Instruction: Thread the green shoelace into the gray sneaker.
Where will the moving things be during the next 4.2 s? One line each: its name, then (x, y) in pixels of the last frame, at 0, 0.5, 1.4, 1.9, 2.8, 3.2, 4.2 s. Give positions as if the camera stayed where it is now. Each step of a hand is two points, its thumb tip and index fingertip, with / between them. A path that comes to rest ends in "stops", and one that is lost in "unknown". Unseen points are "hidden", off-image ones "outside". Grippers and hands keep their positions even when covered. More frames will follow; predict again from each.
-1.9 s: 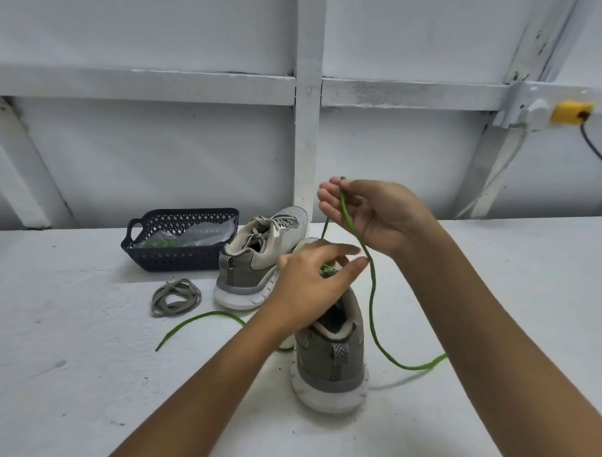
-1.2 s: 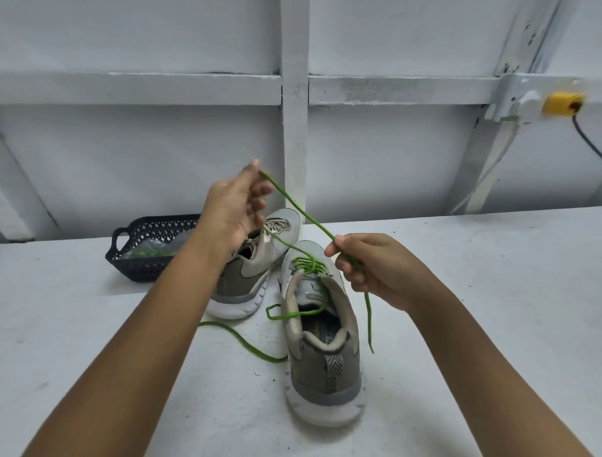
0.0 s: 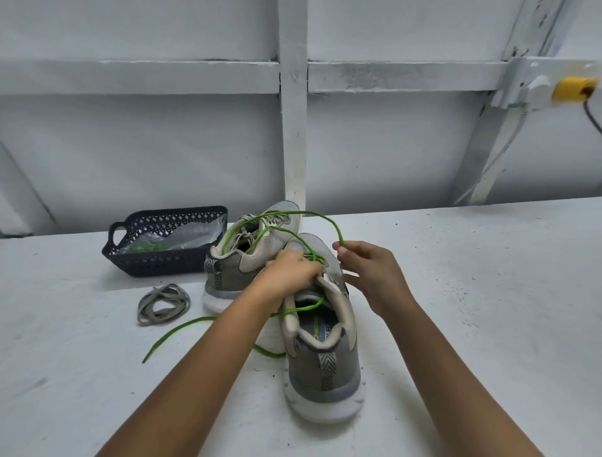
green shoelace: (313, 254) (313, 255) (312, 255) (311, 255) (313, 255) (317, 258) (327, 266)
left hand: (324, 269)/(317, 274) (309, 272)/(318, 249) (310, 272)/(318, 265) (309, 270)/(316, 264) (317, 269)/(328, 273) (309, 259)/(309, 262) (313, 262)/(309, 255)
right hand: (337, 250)/(330, 245) (328, 259)/(329, 254) (328, 259)/(329, 256) (330, 256)/(329, 254) (324, 266)/(318, 263) (335, 263)/(338, 268) (344, 259)/(341, 261)

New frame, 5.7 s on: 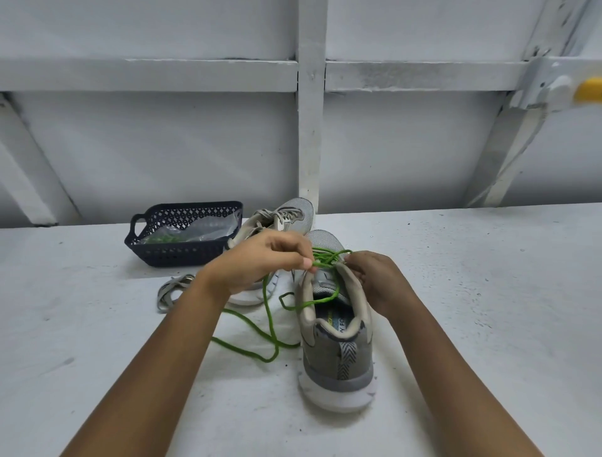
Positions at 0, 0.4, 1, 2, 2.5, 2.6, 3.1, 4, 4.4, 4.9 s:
green shoelace: (323, 259) (321, 277) (326, 285) (305, 232) (324, 257) (323, 257) (323, 258) (316, 254) stops
left hand: (315, 269)/(314, 273) (306, 292)/(315, 297) (314, 312)/(301, 293) (325, 170)/(332, 165) (306, 234)/(319, 244) (305, 235)/(316, 243) (300, 249)/(310, 252) (304, 257)/(302, 253) (305, 252)/(303, 249) (308, 254)/(305, 250)
right hand: (342, 257)/(344, 263) (343, 257)/(340, 261) (355, 267)/(331, 275) (282, 263)/(272, 263) (375, 167)/(363, 176) (353, 177)/(345, 198) (343, 181)/(340, 192) (321, 264)/(321, 273) (322, 267)/(318, 268) (322, 267)/(316, 270)

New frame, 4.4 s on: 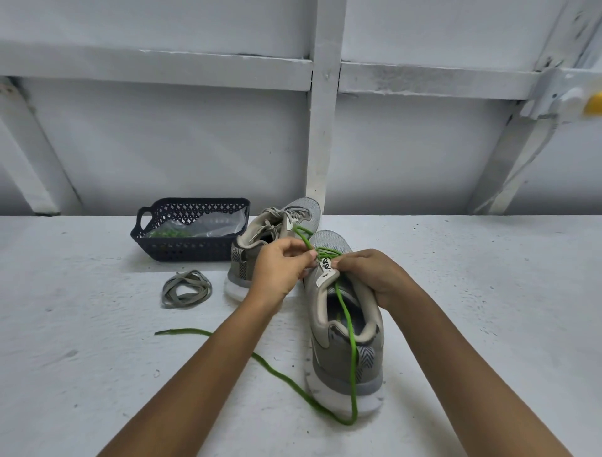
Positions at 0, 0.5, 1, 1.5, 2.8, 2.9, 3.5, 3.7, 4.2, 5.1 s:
green shoelace: (326, 253) (327, 254) (328, 254) (325, 253) (331, 261) (331, 261) (329, 260) (326, 259) (333, 263) (334, 266)
left hand: (314, 252)/(313, 250) (317, 254)/(315, 251) (319, 254)/(318, 252) (334, 257)/(332, 272) (311, 277)/(323, 261) (313, 277)/(320, 258) (317, 279)/(322, 281) (319, 279)/(324, 273) (313, 277)/(318, 281) (318, 272)/(305, 245)
right hand: (331, 268)/(327, 269) (330, 268)/(325, 271) (330, 267)/(326, 272) (327, 268)/(324, 273) (365, 266)/(369, 274) (366, 257)/(361, 261) (307, 225)/(308, 232) (331, 265)/(342, 272) (365, 240)/(368, 250) (361, 267)/(364, 289)

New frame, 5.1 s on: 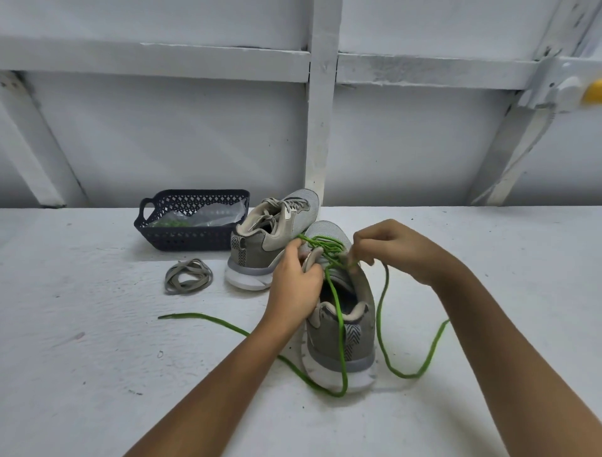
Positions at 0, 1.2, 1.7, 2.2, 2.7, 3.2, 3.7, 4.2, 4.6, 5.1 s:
green shoelace: (328, 251) (331, 252) (353, 242) (327, 244) stops
left hand: (315, 258)/(303, 234) (318, 258)/(306, 232) (376, 267)/(367, 274) (261, 145)/(272, 152) (292, 174)/(300, 179) (335, 220)/(322, 249) (340, 256)/(341, 264) (330, 259)/(340, 261) (338, 257)/(345, 266) (340, 253)/(351, 271)
right hand: (355, 251)/(357, 272) (346, 257)/(347, 269) (339, 192)/(328, 187) (327, 220)/(316, 232) (335, 224)/(327, 236) (365, 235)/(353, 228) (355, 243)/(352, 237) (350, 245)/(349, 241) (349, 249)/(348, 245) (355, 252)/(352, 248)

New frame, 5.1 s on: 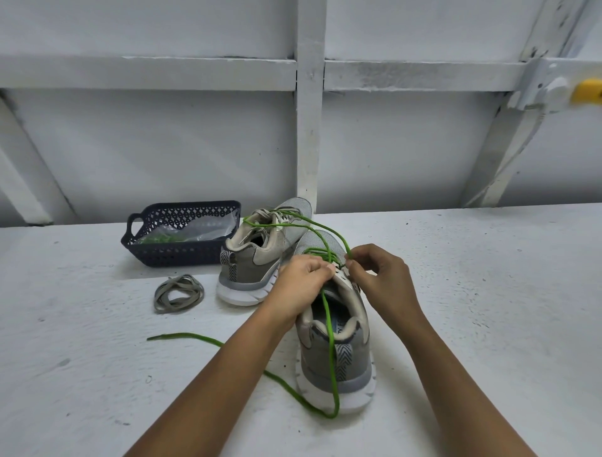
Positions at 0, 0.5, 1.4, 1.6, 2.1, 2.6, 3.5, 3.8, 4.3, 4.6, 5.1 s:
green shoelace: (324, 254) (325, 254) (332, 258) (322, 257) (323, 260) (332, 261) (327, 265) (327, 266) (334, 280) stops
left hand: (333, 264)/(344, 284) (338, 261)/(344, 279) (325, 254)/(323, 258) (271, 218)/(282, 224) (263, 248)/(270, 247) (326, 251)/(324, 255) (334, 290)/(314, 281) (328, 287)/(324, 291) (341, 306)/(339, 326) (337, 300)/(302, 327) (344, 308)/(343, 312)
right hand: (349, 263)/(345, 259) (347, 260)/(344, 257) (338, 261)/(334, 272) (340, 260)/(336, 271) (342, 260)/(337, 262) (338, 260)/(337, 263) stops

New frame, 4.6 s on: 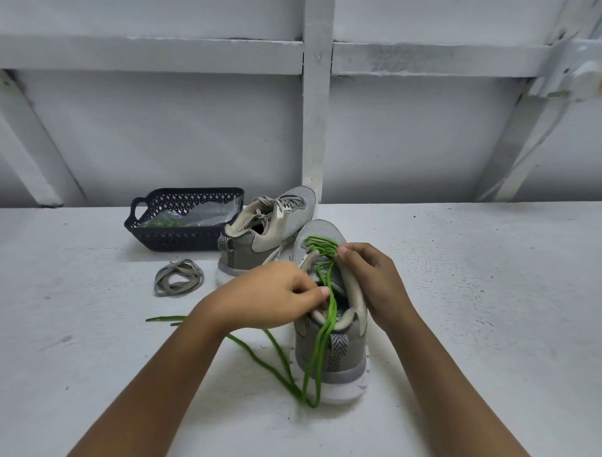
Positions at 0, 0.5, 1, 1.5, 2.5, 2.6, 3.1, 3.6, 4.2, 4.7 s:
green shoelace: (326, 269) (329, 269) (318, 248) (305, 244) (317, 247) (317, 247) (311, 240) (311, 243) (315, 243) (316, 244)
left hand: (332, 290)/(295, 315) (340, 298)/(337, 302) (296, 234)/(294, 224) (287, 194)/(317, 172) (270, 241)/(281, 258) (268, 243)/(278, 258) (278, 252)/(286, 249) (296, 234)/(300, 232) (305, 246)/(304, 238) (304, 245)/(303, 239)
right hand: (337, 250)/(335, 253) (335, 250)/(334, 252) (335, 251)/(336, 249) (282, 271)/(288, 283) (325, 222)/(329, 237) (319, 225)/(324, 224) (307, 245)/(317, 259) (327, 259)/(321, 265) (323, 255)/(315, 256) (323, 255)/(315, 256)

